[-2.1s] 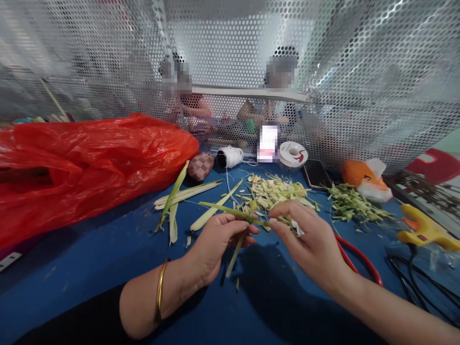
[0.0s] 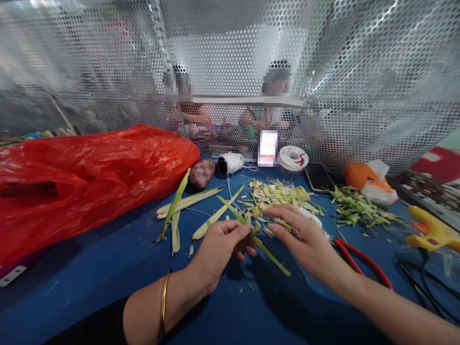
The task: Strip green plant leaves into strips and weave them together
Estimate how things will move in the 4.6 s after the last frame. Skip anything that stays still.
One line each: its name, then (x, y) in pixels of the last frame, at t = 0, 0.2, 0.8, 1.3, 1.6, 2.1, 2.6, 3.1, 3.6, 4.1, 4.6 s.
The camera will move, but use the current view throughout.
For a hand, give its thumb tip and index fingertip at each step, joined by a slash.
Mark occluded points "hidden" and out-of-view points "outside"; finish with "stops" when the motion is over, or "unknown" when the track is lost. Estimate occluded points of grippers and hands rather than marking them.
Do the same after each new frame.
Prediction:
woven green leaf strips: (253, 233) (253, 235) (257, 234) (256, 237) (254, 237) (261, 251) (253, 253) (243, 240) (250, 244) (252, 240) (245, 236)
left hand: (254, 225)/(255, 238) (256, 227)/(258, 243) (260, 238)/(259, 243) (260, 238)/(259, 245) (259, 231)/(259, 246) (271, 263)/(273, 274) (265, 240)/(266, 252) (248, 226)/(255, 230) (263, 236)/(263, 241) (256, 234)/(261, 240) (250, 228)/(254, 234)
right hand: (270, 224)/(262, 223) (265, 231)/(259, 234) (266, 237)/(260, 235) (267, 237)/(270, 247) (267, 234)/(264, 240) (262, 241)/(258, 243) (263, 287)/(253, 279) (259, 286)/(247, 272) (247, 285)/(237, 281) (263, 233)/(265, 236) (264, 251)/(249, 249)

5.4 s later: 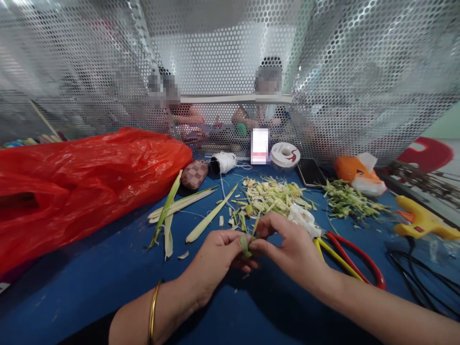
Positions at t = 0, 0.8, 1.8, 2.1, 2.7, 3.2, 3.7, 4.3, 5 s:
woven green leaf strips: (247, 244) (248, 244) (246, 244) (246, 245) (247, 246) (242, 236) (247, 245) (246, 243) (257, 287)
left hand: (256, 234)/(262, 250) (255, 235)/(259, 250) (254, 244)/(252, 249) (254, 240)/(252, 247) (255, 244)/(252, 248) (245, 241)/(246, 238) (258, 244)/(258, 251) (255, 243)/(258, 248) (273, 287)/(274, 291)
right hand: (257, 239)/(261, 237) (263, 224)/(262, 222) (259, 235)/(273, 254) (260, 235)/(276, 253) (255, 236)/(271, 256) (258, 229)/(261, 236) (249, 246)/(260, 242) (252, 241)/(258, 238) (261, 294)/(266, 286)

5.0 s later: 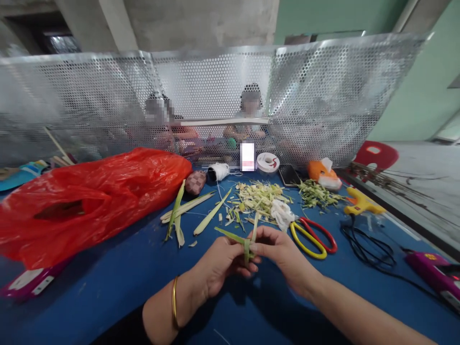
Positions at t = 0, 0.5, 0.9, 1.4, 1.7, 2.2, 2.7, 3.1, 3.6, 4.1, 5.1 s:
woven green leaf strips: (247, 246) (249, 249) (250, 244) (255, 251) (238, 228) (243, 232) (239, 232) (245, 236) (244, 237) (247, 240) (254, 259)
left hand: (258, 246)/(259, 250) (256, 252)/(261, 258) (259, 253)/(261, 260) (262, 257)/(263, 261) (246, 232)/(248, 234) (255, 243)/(254, 236) (247, 236)/(248, 231) (250, 242)/(250, 237) (249, 241)/(248, 238) (248, 230)/(254, 240) (264, 260)/(265, 275)
right hand: (249, 245)/(252, 244) (250, 248)/(250, 245) (253, 243)/(252, 243) (257, 233)/(258, 240) (266, 230)/(265, 233) (241, 253)/(242, 274) (240, 276)/(246, 301) (263, 234)/(263, 235) (258, 244)/(266, 260) (255, 245)/(259, 260) (254, 239)/(259, 249)

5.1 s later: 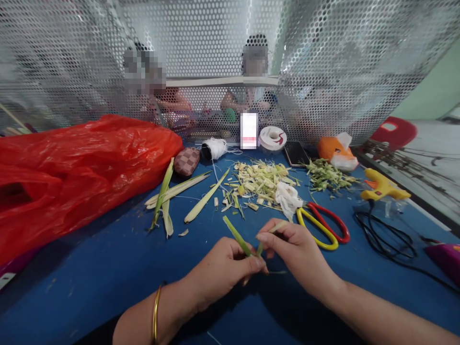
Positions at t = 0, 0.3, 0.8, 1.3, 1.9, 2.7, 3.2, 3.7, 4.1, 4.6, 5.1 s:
woven green leaf strips: (255, 258) (256, 260) (266, 285) (271, 290) (266, 270) (262, 263) (252, 253) (259, 260) (252, 236) (263, 208) (269, 207)
left hand: (268, 261)/(268, 277) (266, 265)/(267, 283) (278, 266)/(284, 307) (290, 289)/(293, 322) (266, 248)/(275, 270) (270, 259)/(268, 276) (259, 238)/(268, 260) (270, 259)/(266, 275) (261, 232)/(262, 241) (276, 206)/(275, 211) (277, 210)/(279, 206)
right hand: (256, 234)/(262, 246) (259, 230)/(266, 243) (249, 252)/(253, 267) (252, 246)/(262, 257) (256, 235)/(261, 243) (262, 231)/(259, 234) (254, 231)/(262, 248) (257, 232)/(262, 246) (268, 217)/(264, 219) (260, 222)/(261, 238) (265, 222)/(268, 242)

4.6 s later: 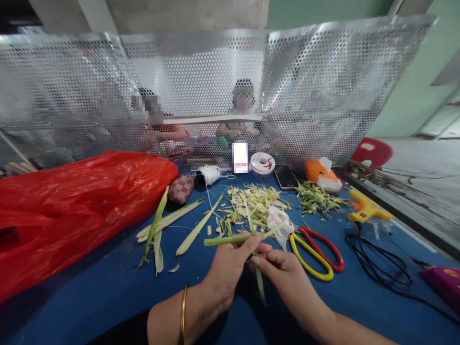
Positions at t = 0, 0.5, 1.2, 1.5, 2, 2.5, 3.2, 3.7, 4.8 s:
woven green leaf strips: (254, 241) (259, 239) (258, 240) (257, 238) (258, 239) (256, 242) (254, 239) (255, 243) (266, 281)
left hand: (265, 238)/(266, 243) (265, 243)/(269, 237) (265, 241)/(267, 236) (263, 238)/(264, 235) (266, 242)/(262, 237) (262, 241)/(258, 241) (253, 230)/(260, 242) (259, 241)/(255, 251) (277, 291)/(275, 304)
right hand: (250, 256)/(253, 273) (255, 257)/(260, 279) (257, 260)/(265, 284) (258, 260)/(265, 283) (266, 245)/(264, 253) (267, 250)/(273, 269) (264, 249)/(268, 266) (263, 255)/(270, 274) (264, 260)/(268, 271)

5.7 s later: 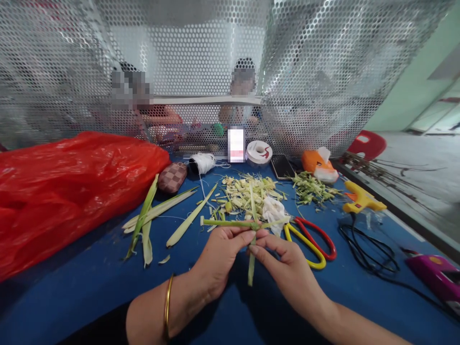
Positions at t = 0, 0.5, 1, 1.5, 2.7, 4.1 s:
woven green leaf strips: (255, 226) (253, 229) (257, 244) (259, 249) (249, 232) (260, 240)
left hand: (261, 234)/(264, 227) (257, 235)/(257, 227) (267, 244)/(263, 252) (268, 251)/(261, 263) (252, 226)/(251, 232) (253, 232)/(251, 226)
right hand: (251, 245)/(253, 259) (253, 250)/(264, 272) (262, 233)/(263, 245) (265, 233)/(267, 247) (261, 234)/(267, 253) (265, 230)/(270, 247)

